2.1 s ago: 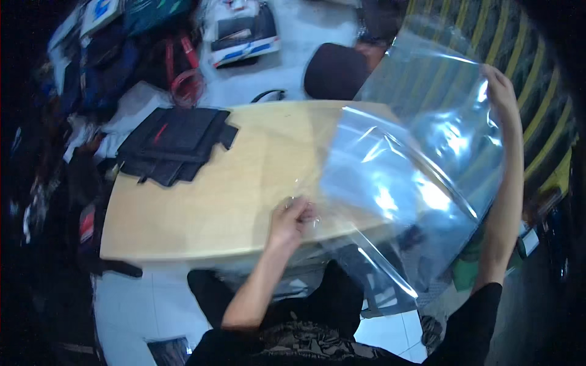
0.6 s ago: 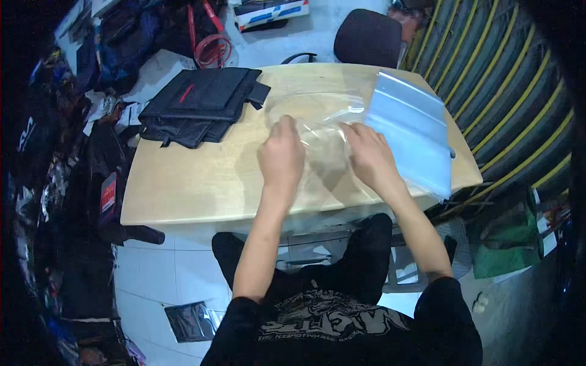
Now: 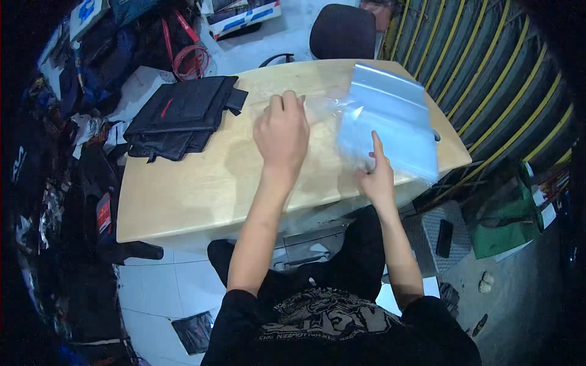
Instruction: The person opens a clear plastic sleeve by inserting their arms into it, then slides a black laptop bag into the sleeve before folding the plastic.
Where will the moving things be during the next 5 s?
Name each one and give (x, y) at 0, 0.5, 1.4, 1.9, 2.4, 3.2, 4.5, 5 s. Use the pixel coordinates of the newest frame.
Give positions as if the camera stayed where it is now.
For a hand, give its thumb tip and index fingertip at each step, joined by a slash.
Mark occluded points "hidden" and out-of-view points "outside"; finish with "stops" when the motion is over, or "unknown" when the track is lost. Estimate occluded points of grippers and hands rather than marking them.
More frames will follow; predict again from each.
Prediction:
clear plastic sleeve: (320, 137) (325, 147) (323, 133) (309, 132) (305, 165) (304, 168) (300, 103) (275, 129)
left hand: (302, 101)/(294, 107) (360, 168)/(360, 159) (320, 133)/(318, 133) (293, 64)/(257, 58) (250, 67)/(242, 59) (264, 93)/(255, 91) (287, 117)/(262, 114) (265, 215)/(277, 216)
right hand: (362, 171)/(375, 133) (316, 115)/(314, 118) (322, 59)/(315, 71) (342, 81)/(352, 82) (311, 115)/(338, 105) (311, 89)/(340, 83) (290, 53)/(316, 35) (309, 176)/(299, 155)

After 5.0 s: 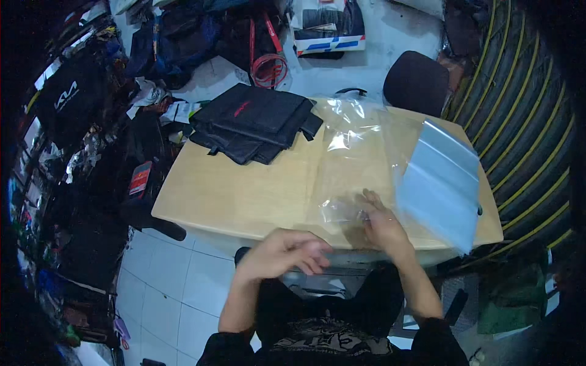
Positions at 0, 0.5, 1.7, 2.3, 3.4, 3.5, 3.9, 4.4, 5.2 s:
black laptop bag with red logo: (254, 118) (250, 120) (100, 138) (154, 106) (207, 202) (207, 198) (206, 207) (203, 210) (136, 209)
left hand: (318, 247)/(326, 250) (204, 119)/(198, 118) unknown
right hand: (361, 219)/(358, 197) (328, 298)/(319, 280) unknown

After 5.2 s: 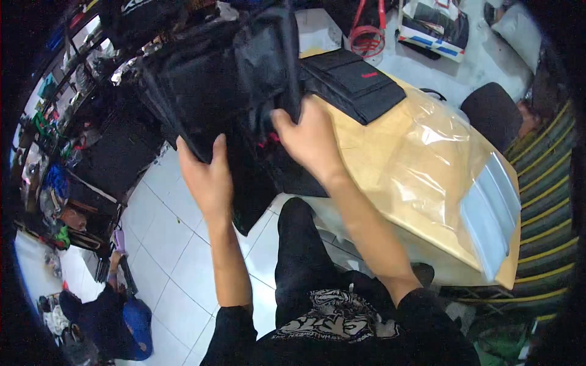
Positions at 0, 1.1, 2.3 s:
clear plastic sleeve: (430, 160) hidden (456, 166)
black laptop bag with red logo: (238, 105) (472, 184) (442, 270)
left hand: (216, 137)/(189, 127) (392, 187)/(394, 157) (438, 181)/(442, 178)
right hand: (274, 113)/(287, 100) (476, 191)/(479, 166) (431, 320)/(459, 294)

